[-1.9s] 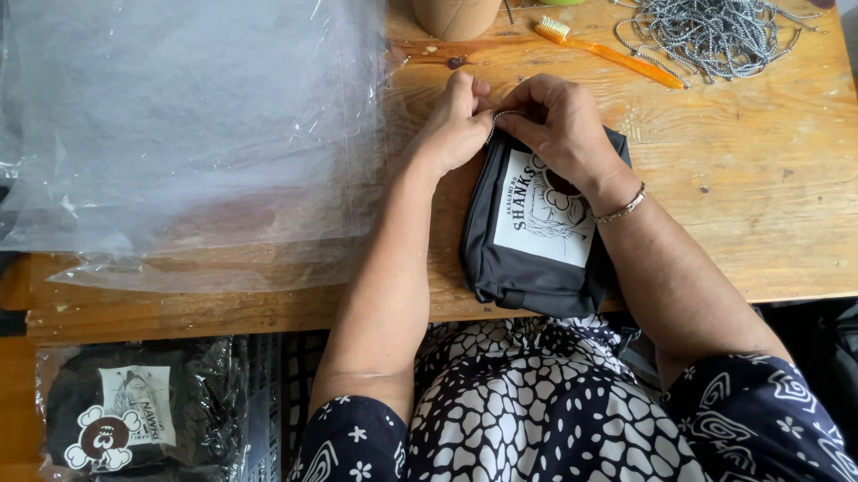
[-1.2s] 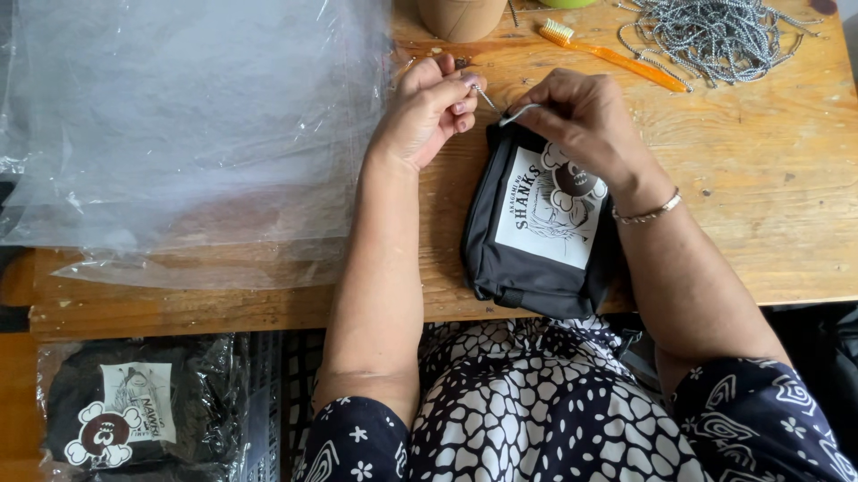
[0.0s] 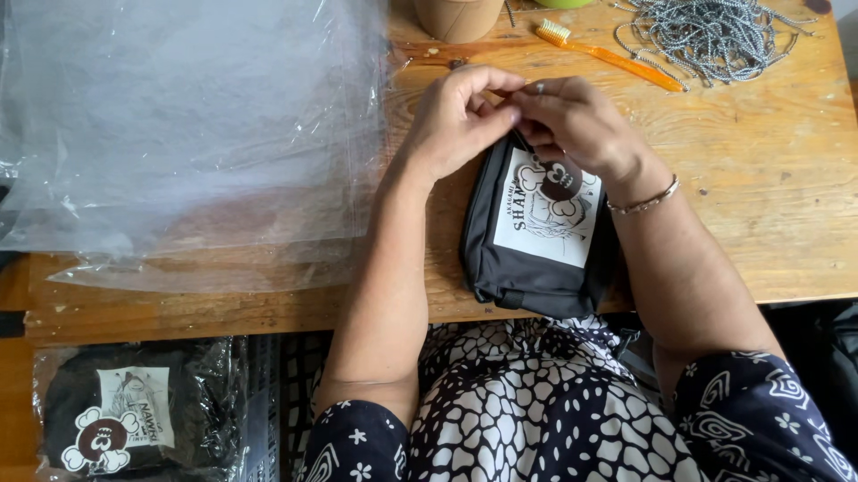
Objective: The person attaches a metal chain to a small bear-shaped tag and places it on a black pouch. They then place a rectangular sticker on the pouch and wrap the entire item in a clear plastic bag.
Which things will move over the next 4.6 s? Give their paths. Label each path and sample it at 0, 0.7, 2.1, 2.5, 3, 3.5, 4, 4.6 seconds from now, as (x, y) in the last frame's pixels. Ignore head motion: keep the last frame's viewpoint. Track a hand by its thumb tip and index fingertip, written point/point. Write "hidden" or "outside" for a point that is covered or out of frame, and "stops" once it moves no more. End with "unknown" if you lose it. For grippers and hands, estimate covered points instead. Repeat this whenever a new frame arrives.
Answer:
brown and white skull-and-crossbones tag: (559, 179) (557, 172) (546, 167) (547, 164) (548, 162) (565, 167) (564, 166) (554, 169)
black and white braided cord: (526, 99) (525, 126) (507, 114) (514, 125) (523, 123) (522, 131) (523, 130) (518, 119)
left hand: (516, 118)/(520, 86) (518, 124)/(513, 134) (506, 103)/(504, 88) (503, 114)/(504, 109) (523, 128)/(517, 130) (510, 121)/(504, 126) (510, 132)/(504, 140) (495, 114)/(495, 126)
right hand: (515, 100)/(524, 125) (519, 111)/(511, 108) (504, 108)/(534, 111) (527, 136)/(550, 131) (523, 97)/(537, 117) (546, 162)/(546, 148) (553, 125)/(556, 105) (561, 126)/(574, 126)

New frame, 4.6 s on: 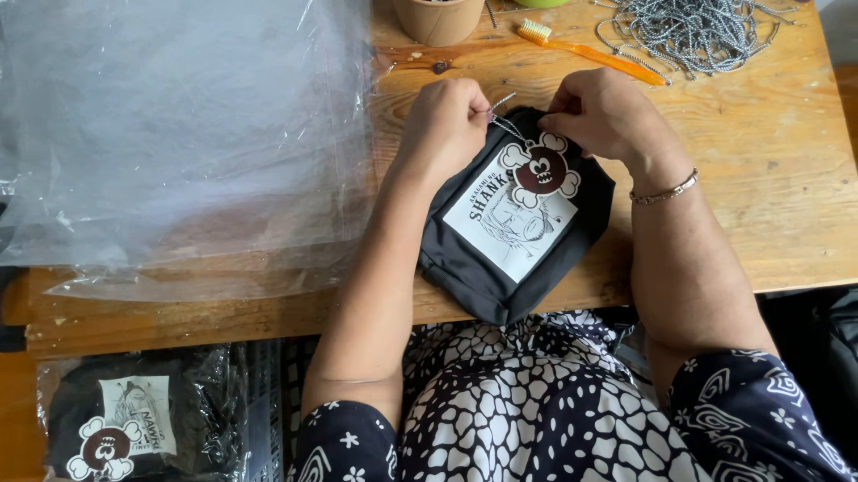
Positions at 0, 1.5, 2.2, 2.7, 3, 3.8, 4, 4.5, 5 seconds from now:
black pouch with white printed patch: (516, 217) (490, 208) stops
brown and white skull-and-crossbones tag: (540, 169) (504, 162) (513, 156) (515, 154) (522, 156) stops
black and white braided cord: (503, 120) (505, 93) (512, 83) (511, 94) (517, 90) (523, 102) (519, 104) (521, 108) (528, 117)
left hand: (479, 116)/(480, 128) (512, 90)/(511, 96) (500, 90)/(497, 80) (514, 78)/(514, 77) (516, 102)/(516, 101) (512, 105)/(523, 105) (509, 101)/(525, 94) (509, 107)/(518, 106) (504, 108)/(492, 111)
right hand: (547, 125)/(560, 125) (493, 104)/(506, 95) (512, 87)/(518, 95) (503, 96)/(515, 119) (519, 94)/(524, 103) (539, 101)/(530, 92) (536, 99)/(524, 92) (542, 100)/(525, 97) (546, 122)/(548, 112)

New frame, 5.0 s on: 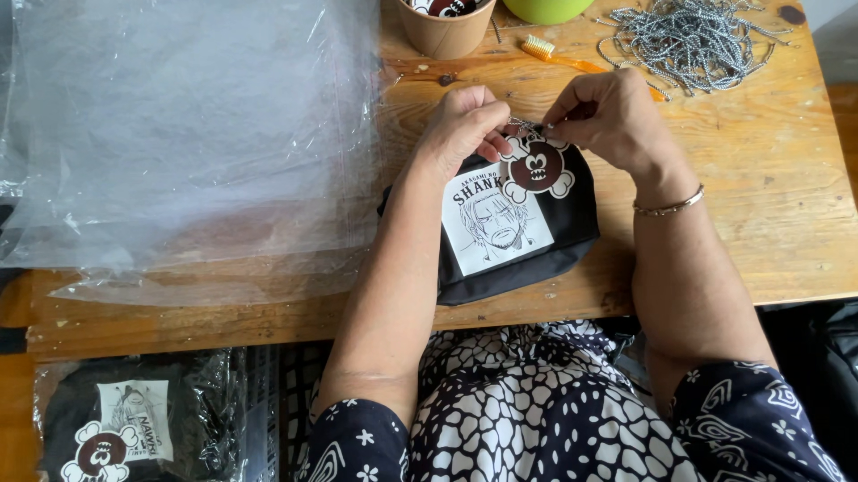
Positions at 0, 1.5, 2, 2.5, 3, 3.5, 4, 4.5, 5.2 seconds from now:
black pouch with white printed patch: (493, 217) (492, 220) (495, 218) (501, 206) (508, 205) (494, 177) (484, 173) (482, 176) (488, 182)
brown and white skull-and-crossbones tag: (536, 166) (535, 186) (531, 202) stops
black and white braided cord: (532, 129) (532, 142) (559, 196) stops
left hand: (508, 119)/(495, 122) (511, 159)/(501, 177) (510, 203)/(483, 163) (527, 209)/(501, 134) (527, 226)/(507, 143) (527, 187)/(472, 142) (561, 181)/(508, 117) (544, 179)/(505, 123) outside
right hand: (548, 134)/(550, 124) (543, 155)/(553, 134) (547, 145)/(554, 137) (544, 135)/(553, 106) (547, 135)/(588, 156) (537, 154)/(556, 170) (527, 140)/(540, 155) (522, 141)/(541, 153) outside

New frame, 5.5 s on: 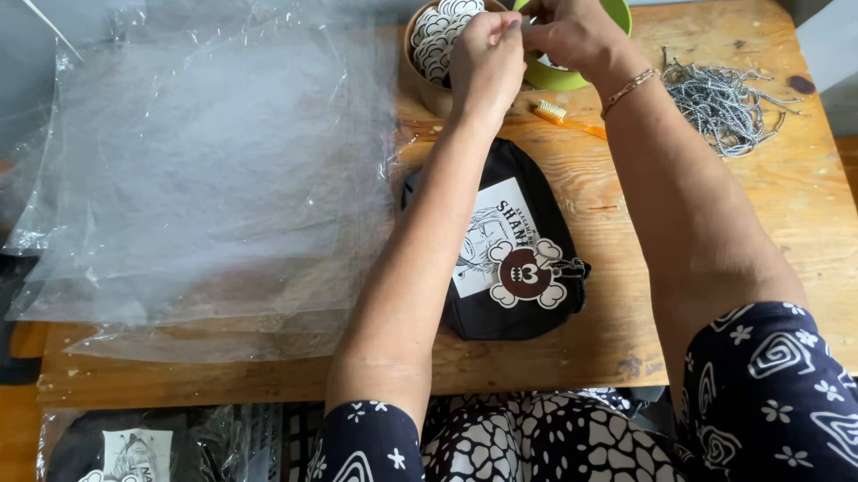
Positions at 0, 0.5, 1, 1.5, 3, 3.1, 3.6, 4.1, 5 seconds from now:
rectangular NAWRI sticker: (536, 40) (528, 96) (518, 167) (504, 201) (447, 233) (447, 234) (448, 236) (451, 233) (457, 227)
left hand: (513, 23)/(523, 19) (521, 38)/(523, 43) (499, 184)/(502, 183) (488, 200)/(496, 200) (427, 205)/(406, 181) (426, 207)/(408, 181) (428, 203)/(417, 174) (440, 219)/(422, 179) (453, 227)/(430, 179)
right hand: (519, 33)/(531, 34) (598, 12)/(613, 44) (551, 166)/(522, 137) (529, 185)/(524, 189) (447, 213)/(439, 207) (450, 210)/(441, 204) (451, 223)/(439, 210) (457, 222)/(438, 206) (470, 230)/(461, 209)

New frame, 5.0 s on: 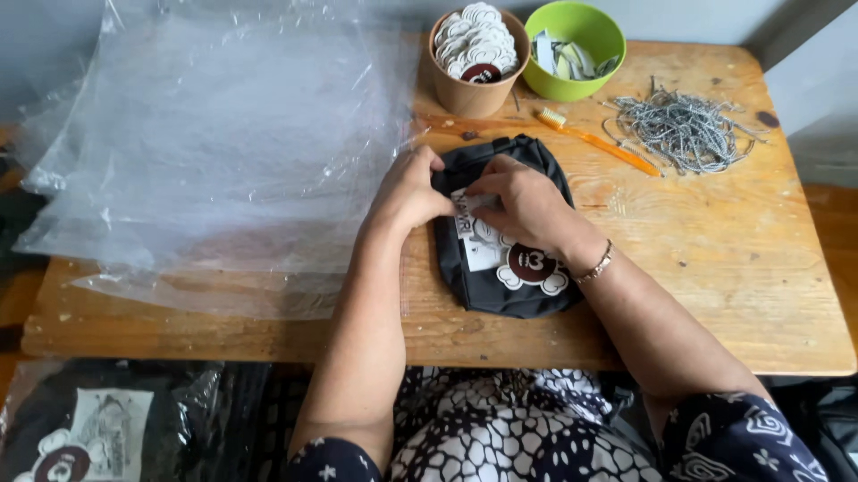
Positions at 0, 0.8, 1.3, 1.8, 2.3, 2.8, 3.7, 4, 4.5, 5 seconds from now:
black pouch with white printed patch: (509, 228) (514, 228) (517, 232) (518, 229) (521, 234) (522, 238) (524, 240) stops
rectangular NAWRI sticker: (463, 214) (471, 218) (475, 216) (482, 209) (491, 204) (499, 206) (505, 206) (502, 206) (510, 206) (510, 207)
left hand: (459, 213)/(440, 170) (458, 221)/(446, 173) (468, 228)/(453, 177) (466, 223)/(454, 177) (479, 223)/(459, 174) (484, 228)/(470, 182) (479, 230)/(466, 168) (475, 230)/(468, 168) (481, 229)/(472, 168) (482, 228)/(474, 171)
right hand: (474, 216)/(468, 196) (477, 224)/(469, 201) (475, 232)/(472, 202) (480, 229)/(474, 198) (524, 184)/(525, 157) (535, 184)/(535, 164) (503, 192)/(493, 187) (522, 183)/(516, 165) (505, 193)/(498, 190) (515, 182)/(507, 176)

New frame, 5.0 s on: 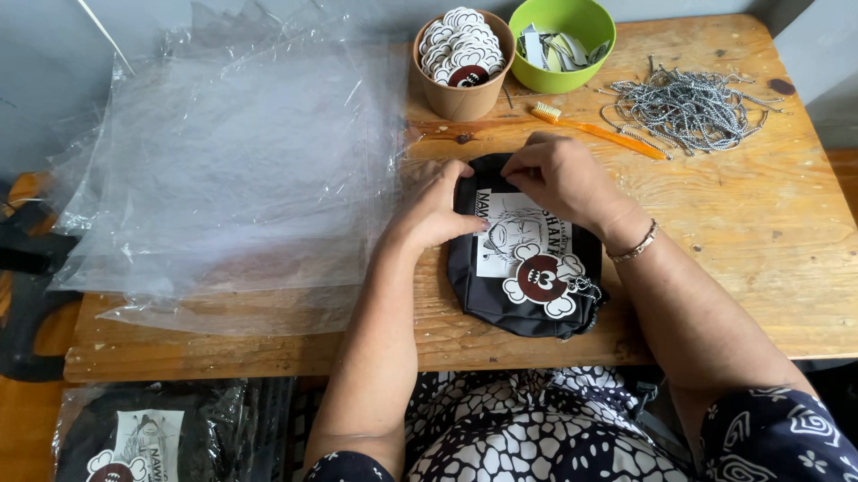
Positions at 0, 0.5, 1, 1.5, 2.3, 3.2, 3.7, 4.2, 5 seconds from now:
black pouch with white printed patch: (524, 244) (526, 244) (526, 246) (526, 246) (526, 246) (527, 245) (550, 250) (583, 248) (583, 250)
clear plastic bag: (247, 174) (247, 174) (247, 174) (246, 173) (247, 172) (289, 193) (295, 196) (329, 211) (387, 224)
left hand: (481, 228)/(469, 172) (484, 237)/(471, 175) (445, 163)/(438, 156) (399, 169)/(355, 158) (392, 167)/(384, 171) (472, 213)/(444, 187) (463, 240)/(449, 226) (474, 206)/(476, 208) (533, 254)/(512, 224)
right hand: (511, 179)/(503, 174) (525, 173)/(519, 158) (500, 185)/(494, 180) (498, 192)/(494, 186) (504, 188)/(500, 177) (540, 200)/(541, 154) (581, 187)/(579, 168) (603, 160)/(592, 141) (547, 197)/(542, 195)

